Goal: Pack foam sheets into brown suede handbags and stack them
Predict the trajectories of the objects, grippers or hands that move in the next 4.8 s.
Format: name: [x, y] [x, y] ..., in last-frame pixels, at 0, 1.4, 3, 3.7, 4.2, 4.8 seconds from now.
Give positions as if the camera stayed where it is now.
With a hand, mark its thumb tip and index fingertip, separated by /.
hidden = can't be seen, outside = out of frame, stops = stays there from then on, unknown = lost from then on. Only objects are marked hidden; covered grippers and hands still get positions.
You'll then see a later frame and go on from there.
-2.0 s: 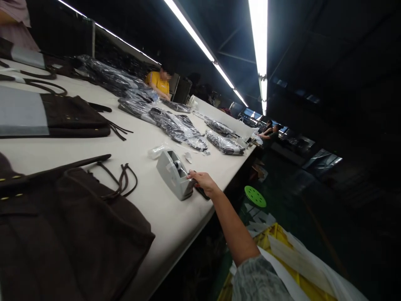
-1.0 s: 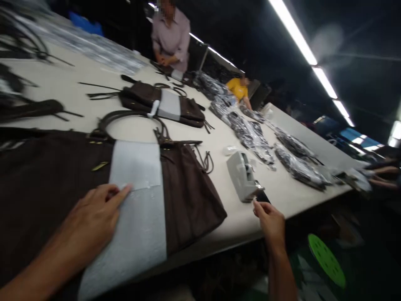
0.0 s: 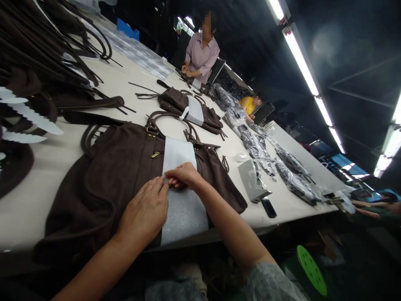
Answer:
brown suede handbag with white foam band: [147, 184] [168, 180] hidden [168, 177] [175, 174] [195, 172]
left hand: [162, 196]/[168, 182] [178, 176]/[176, 156] unknown
right hand: [163, 174]/[169, 177] [192, 195]/[187, 178] unknown

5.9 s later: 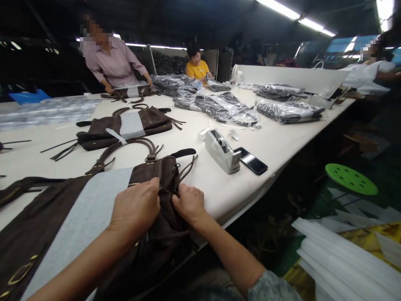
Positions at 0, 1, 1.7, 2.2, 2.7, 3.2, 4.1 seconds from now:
brown suede handbag with white foam band: [85, 234] [73, 250] [81, 246] [69, 253] [49, 269] [116, 241] [95, 244]
left hand: [152, 192]/[156, 189] [182, 227]/[163, 211] [175, 231]/[167, 223] [176, 266]/[183, 242] [182, 263]/[189, 247] [204, 211]/[203, 212] outside

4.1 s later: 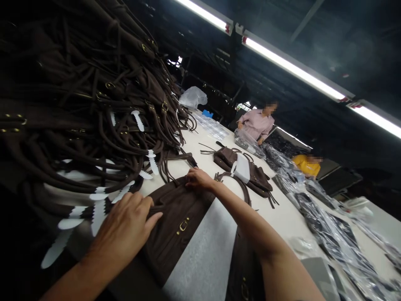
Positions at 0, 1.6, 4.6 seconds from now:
brown suede handbag with white foam band: [204, 247] [196, 203] [246, 166]
left hand: [155, 211]/[148, 212] [160, 238]/[171, 225] [215, 147]/[209, 145]
right hand: [185, 187]/[186, 185] [175, 198]/[176, 190] [271, 172]/[268, 169]

